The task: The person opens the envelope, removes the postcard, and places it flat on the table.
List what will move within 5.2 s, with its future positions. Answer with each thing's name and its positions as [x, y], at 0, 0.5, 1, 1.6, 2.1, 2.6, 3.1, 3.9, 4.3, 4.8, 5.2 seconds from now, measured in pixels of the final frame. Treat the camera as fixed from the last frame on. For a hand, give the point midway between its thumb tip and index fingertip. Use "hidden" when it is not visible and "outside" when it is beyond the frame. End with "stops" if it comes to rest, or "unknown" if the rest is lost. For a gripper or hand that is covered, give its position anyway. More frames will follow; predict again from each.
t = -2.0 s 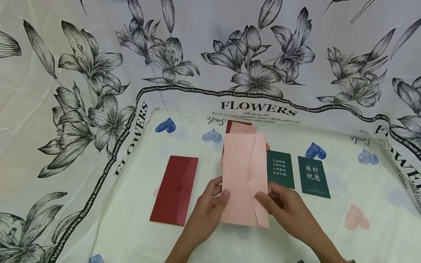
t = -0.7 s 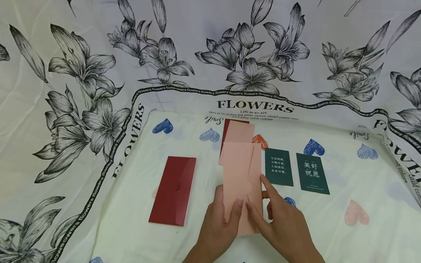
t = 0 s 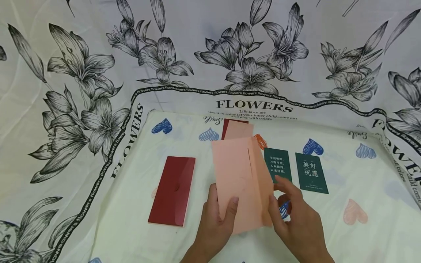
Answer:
pink envelope: [241, 186] [245, 185] [251, 186] [250, 188] [252, 188] [247, 187] [247, 184] [245, 185] [244, 184] [245, 186] [246, 187]
green postcard with white text: hidden hidden hidden [269, 177] [275, 186] [276, 185] [308, 181] [349, 178] [346, 178] stops
left hand: [231, 194] [233, 196] [240, 205] [240, 201] [239, 199] [234, 196] [231, 194] stops
right hand: [269, 190] [268, 191] [258, 194] [261, 198] [268, 197] [282, 195] [322, 189] [365, 181] [363, 182] [362, 183] [347, 171]

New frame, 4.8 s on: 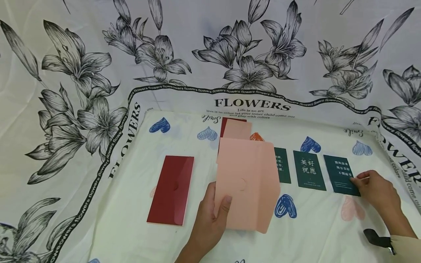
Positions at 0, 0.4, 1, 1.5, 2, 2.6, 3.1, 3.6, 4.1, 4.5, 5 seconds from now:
pink envelope: [245, 185] [246, 186] [251, 187] [242, 191] [242, 192] [241, 194] [231, 198] [176, 191] [174, 189] [175, 189] [171, 189]
left hand: [227, 192] [228, 192] [234, 192] [231, 187] [229, 189] [231, 193] [221, 192] [165, 179] [160, 177] [174, 182] [227, 205]
right hand: [358, 180] [344, 168] [280, 184] [256, 199] [254, 200] [251, 199] [242, 205] [244, 204] [248, 205] [251, 186] [245, 154]

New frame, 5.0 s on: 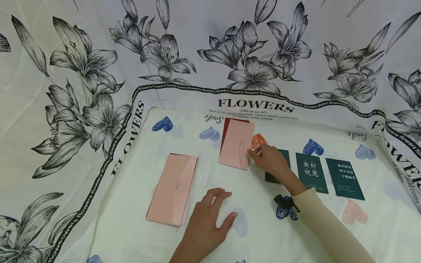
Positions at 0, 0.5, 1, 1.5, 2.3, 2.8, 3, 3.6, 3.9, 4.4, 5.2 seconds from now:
pink envelope: [237, 144] [237, 144] [246, 147] [254, 159] [252, 184] [254, 184] [254, 184] [258, 183] [261, 185] [259, 187] [248, 184]
left hand: [229, 205] [237, 210] [238, 212] [230, 198] [239, 195] [241, 196] [240, 195] [236, 195] [240, 200] [237, 198] [226, 193]
right hand: [248, 154] [244, 157] [253, 157] [262, 172] [259, 189] [261, 189] [264, 190] [286, 190] [275, 192] [268, 196] [289, 195]

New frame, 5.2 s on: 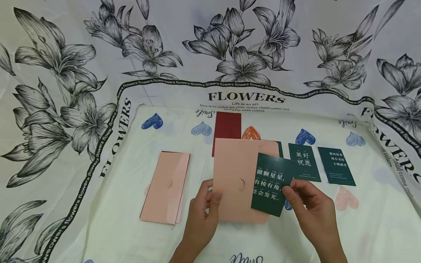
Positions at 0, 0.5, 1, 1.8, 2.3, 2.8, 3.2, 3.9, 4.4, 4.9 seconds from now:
pink envelope: [239, 180] [225, 172] [224, 172] [230, 175] [247, 184] [250, 191] [249, 194] [250, 196] [242, 197] [190, 183]
green postcard with white text: [272, 185] [295, 187] [277, 205] [277, 205] [278, 195] stops
left hand: [218, 189] [203, 184] [202, 183] [208, 183] [223, 191] [235, 193] [230, 190] [230, 192] [229, 191] [179, 178]
right hand: [282, 188] [308, 187] [288, 197] [287, 202] [271, 191] [255, 196] [252, 199] [254, 201] [247, 203] [251, 206]

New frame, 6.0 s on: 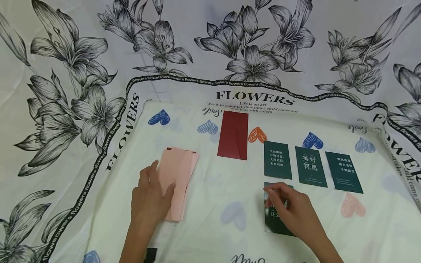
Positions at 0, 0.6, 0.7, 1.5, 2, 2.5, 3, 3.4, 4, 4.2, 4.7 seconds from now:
dark red envelope: [234, 135] [234, 135] [232, 139] [235, 153] [246, 182] [256, 199] [258, 194] [256, 197] [259, 196] [260, 197] [268, 199]
left hand: [159, 174] [199, 180] [200, 181] [206, 183] [214, 185] [235, 193] [239, 195] [243, 200] [239, 197] [239, 198] [242, 202]
right hand: [263, 191] [242, 152] [239, 151] [240, 163] [253, 194] [255, 217] [260, 196] [260, 195] [282, 193] [287, 194] [273, 198]

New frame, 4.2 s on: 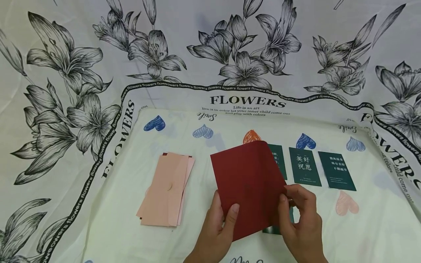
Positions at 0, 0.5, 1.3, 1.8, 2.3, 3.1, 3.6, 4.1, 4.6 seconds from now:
dark red envelope: [246, 190] [252, 191] [252, 192] [251, 193] [249, 192] [236, 185] [236, 184] [238, 186] [241, 190]
green postcard with large characters: hidden hidden hidden hidden [264, 187] [297, 193] [326, 210] [318, 214] [315, 213]
left hand: [234, 198] [236, 202] [234, 198] [235, 199] [234, 198] [221, 191] [221, 191] [223, 191] [224, 193]
right hand: [281, 192] [268, 197] [258, 204] [260, 207] [258, 207] [309, 199] [342, 215] [333, 218] [330, 220]

